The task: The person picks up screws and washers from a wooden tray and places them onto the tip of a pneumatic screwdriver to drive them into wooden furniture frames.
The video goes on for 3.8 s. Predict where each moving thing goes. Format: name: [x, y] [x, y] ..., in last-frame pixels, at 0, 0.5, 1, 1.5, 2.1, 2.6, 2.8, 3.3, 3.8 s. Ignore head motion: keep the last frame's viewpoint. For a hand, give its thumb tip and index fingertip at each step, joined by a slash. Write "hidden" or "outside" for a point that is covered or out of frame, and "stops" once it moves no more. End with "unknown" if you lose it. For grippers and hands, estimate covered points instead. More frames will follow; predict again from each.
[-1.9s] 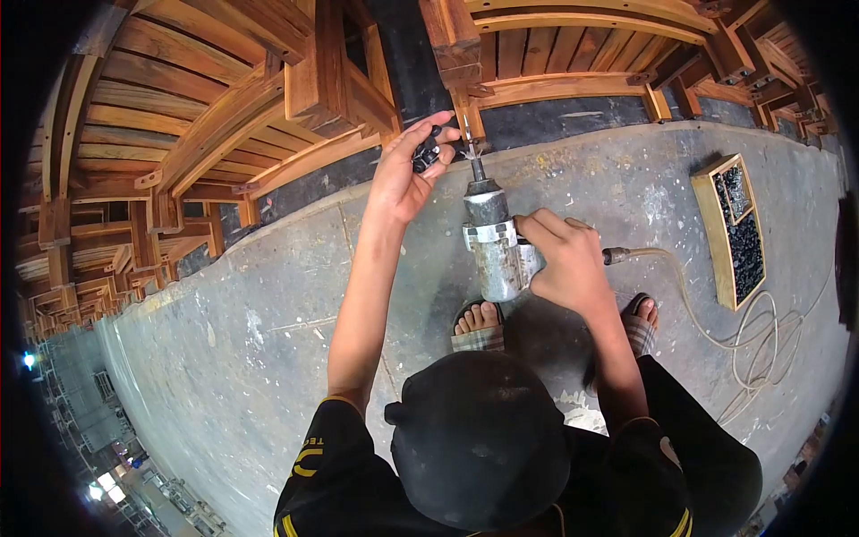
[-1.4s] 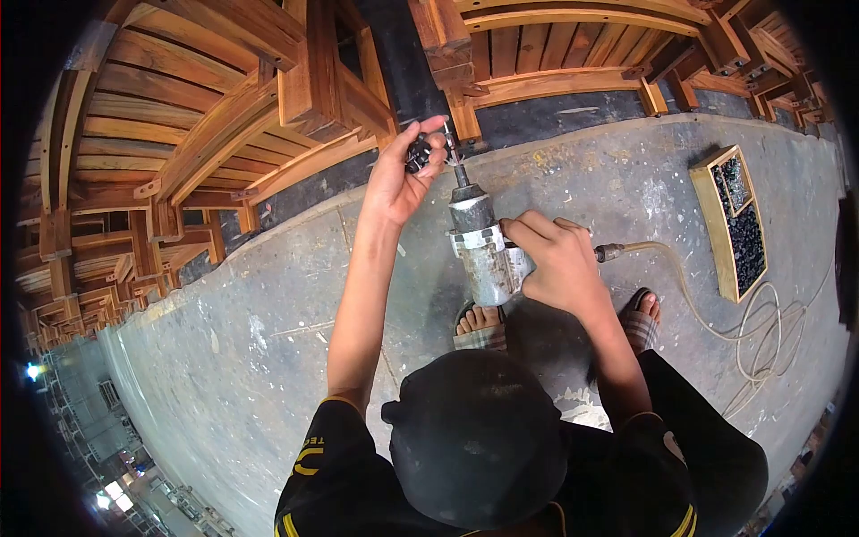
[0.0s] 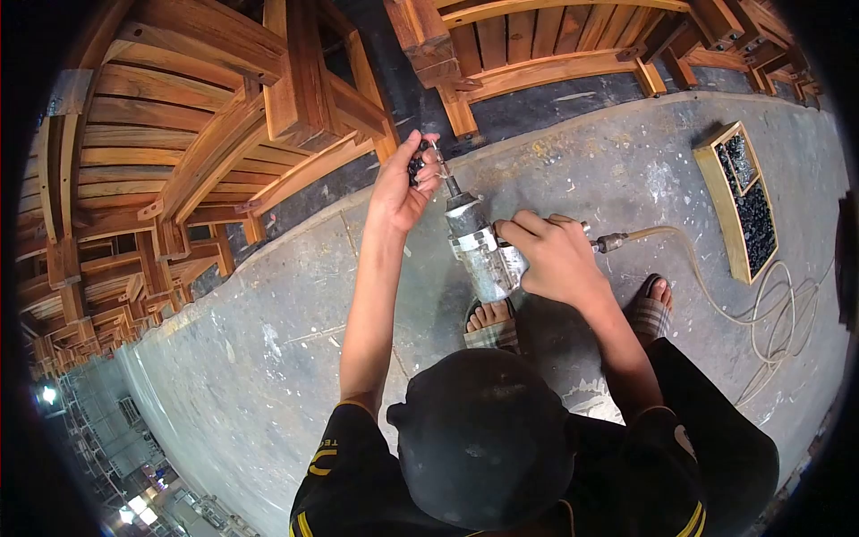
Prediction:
silver pneumatic screwdriver: [479, 250] [480, 251] [486, 247] [502, 215] [514, 212] [504, 215] stops
handful of black washers and screws: [417, 162] [418, 165] [420, 160] [425, 142] [437, 137] [434, 140] [433, 139] [431, 136] [429, 133]
left hand: [415, 132]/[432, 137] [425, 126]/[440, 149] [447, 131]/[444, 151] [429, 101]/[446, 116] [440, 94]/[456, 116] [446, 98]/[457, 121] [451, 95]/[459, 117] unknown
right hand: [531, 258]/[506, 232] [529, 257]/[508, 234] [533, 256]/[513, 235] [546, 244]/[524, 201] [523, 245]/[535, 205] [511, 245]/[524, 207] [508, 233]/[521, 201] [512, 236]/[521, 205] [510, 229]/[520, 196]

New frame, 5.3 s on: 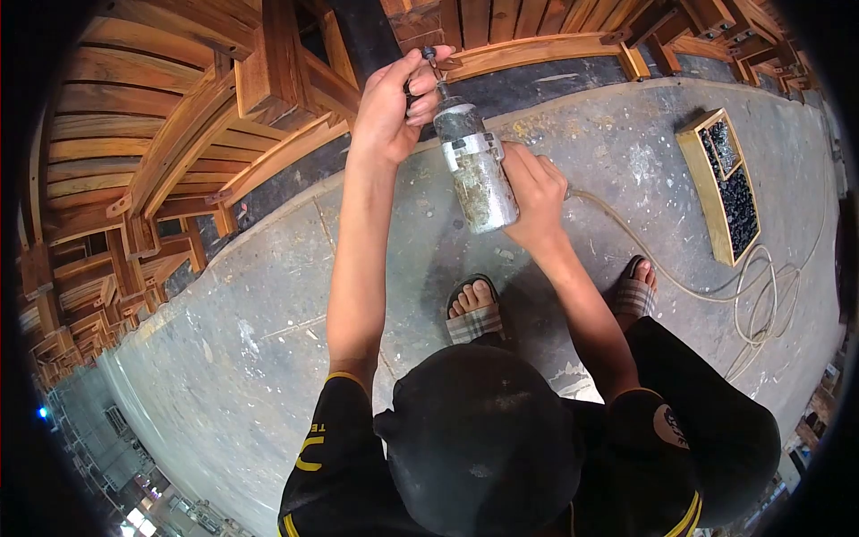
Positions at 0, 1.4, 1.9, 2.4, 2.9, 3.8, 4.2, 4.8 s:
silver pneumatic screwdriver: [474, 168] [474, 161] [469, 160] [468, 158] [466, 158] [468, 154] [491, 159] [533, 173]
handful of black washers and screws: [409, 94] hidden hidden hidden [426, 268] [428, 278] [416, 253] [411, 138]
left hand: [417, 53]/[449, 53] [440, 141]/[461, 153] [435, 141]/[457, 150] [432, 140]/[452, 150] [422, 244]/[432, 242] [425, 256]/[437, 249] [397, 223]/[417, 218] [405, 90]/[435, 84]
right hand: [488, 181]/[498, 154] [477, 182]/[491, 152] [474, 177]/[486, 149] [477, 172]/[489, 155] [470, 177]/[486, 146] [472, 176]/[486, 148] [490, 180]/[504, 160] [521, 197]/[530, 166]

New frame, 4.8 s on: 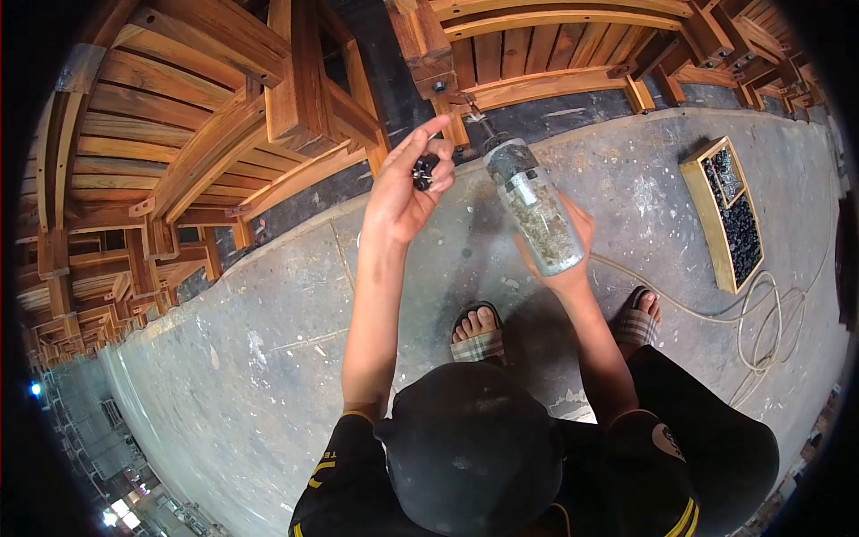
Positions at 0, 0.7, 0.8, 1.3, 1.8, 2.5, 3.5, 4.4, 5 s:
silver pneumatic screwdriver: [533, 207] [515, 222] [516, 223] [527, 227] [573, 203] [574, 203] [540, 226] [519, 286] [531, 262]
handful of black washers and screws: [424, 172] [424, 154] [427, 153] [433, 198] [452, 224] hidden hidden hidden hidden
left hand: [420, 128]/[447, 122] [428, 94]/[448, 111] [428, 94]/[453, 110] [421, 169]/[442, 158] [446, 200]/[461, 207] [488, 180]/[476, 174] [467, 171]/[478, 173] [394, 117]/[441, 145] [416, 178]/[449, 177]
right hand: [521, 229]/[530, 200] [511, 243]/[524, 217] [510, 242]/[527, 221] [517, 239]/[532, 211] [545, 228]/[560, 201] [565, 236]/[595, 194] [541, 260]/[564, 231] [522, 266]/[534, 245] [532, 242]/[540, 226]

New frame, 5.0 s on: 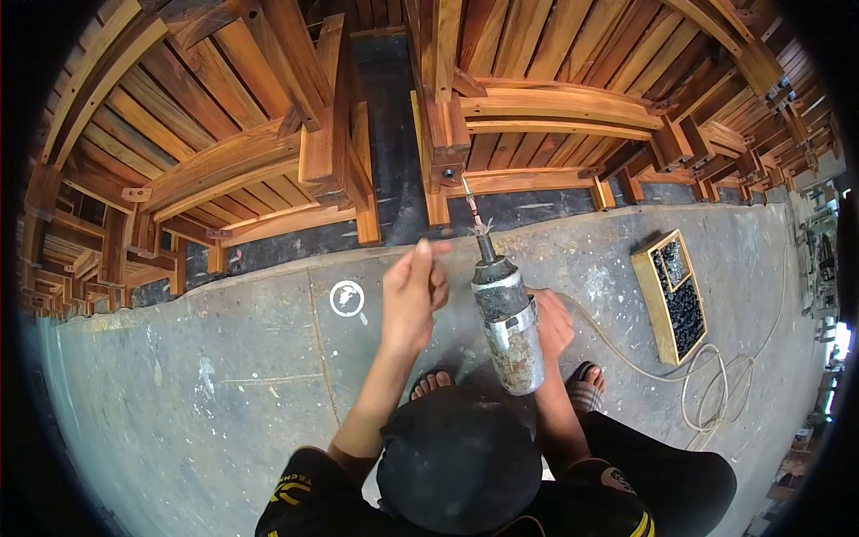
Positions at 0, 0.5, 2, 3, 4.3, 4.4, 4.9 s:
silver pneumatic screwdriver: [507, 325] [495, 321] [485, 328] [485, 321] [481, 290] [480, 286] [474, 272]
handful of black washers and screws: hidden [416, 284] [407, 239] [419, 243] hidden hidden hidden
left hand: [424, 247]/[448, 250] [408, 256]/[425, 255] [403, 187]/[426, 206] [440, 205]/[451, 218] [475, 180]/[478, 199] [473, 179]/[475, 196] [470, 165]/[462, 177]
right hand: [509, 310]/[518, 297] [495, 315]/[505, 293] [487, 337]/[497, 304] [488, 336]/[500, 304] [488, 298]/[500, 272] [488, 295]/[498, 268] [487, 281]/[495, 253]

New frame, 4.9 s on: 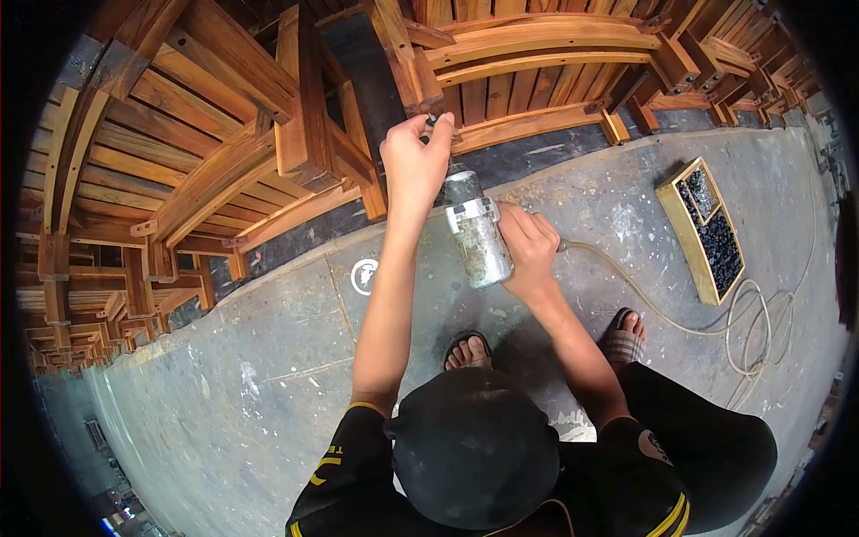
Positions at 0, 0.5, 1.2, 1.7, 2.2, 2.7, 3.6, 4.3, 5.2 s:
handful of black washers and screws: hidden hidden hidden [460, 328] [449, 317] [454, 320] [464, 319] [445, 307] [432, 299]
left hand: [448, 117]/[445, 132] [449, 117]/[443, 131] [406, 147]/[435, 169] [460, 300]/[473, 305] [449, 296]/[467, 298] [453, 292]/[471, 292] [462, 293]/[485, 293] [434, 281]/[458, 279] [417, 281]/[434, 269]
right hand: [492, 237]/[493, 206] [490, 235]/[493, 207] [481, 239]/[490, 214] [472, 245]/[482, 214] [471, 231]/[481, 204] stops

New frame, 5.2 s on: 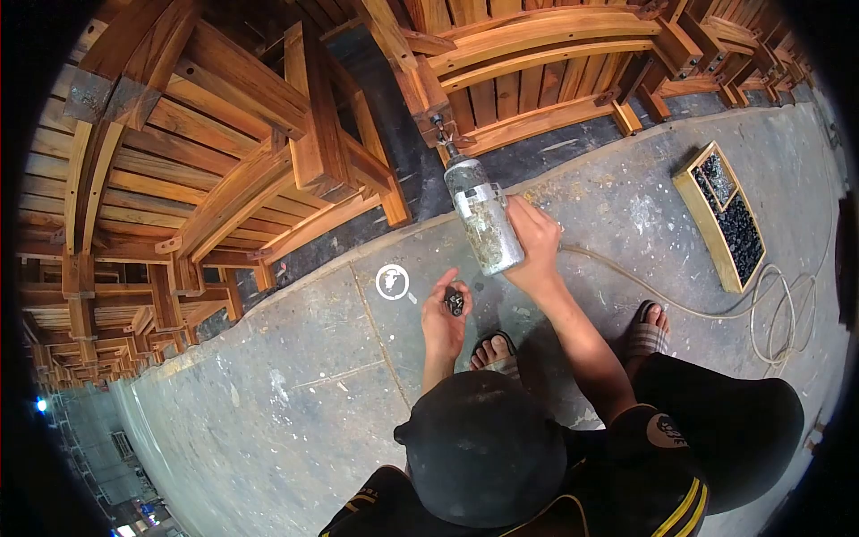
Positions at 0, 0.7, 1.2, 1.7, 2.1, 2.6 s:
handful of black washers and screws: [454, 301] [447, 312] [462, 316] [470, 320] [471, 319] hidden
left hand: [438, 283]/[454, 271] [439, 293]/[450, 287] [459, 292]/[471, 280] [469, 295]/[484, 290] [476, 296]/[482, 293] [488, 306]/[491, 306]

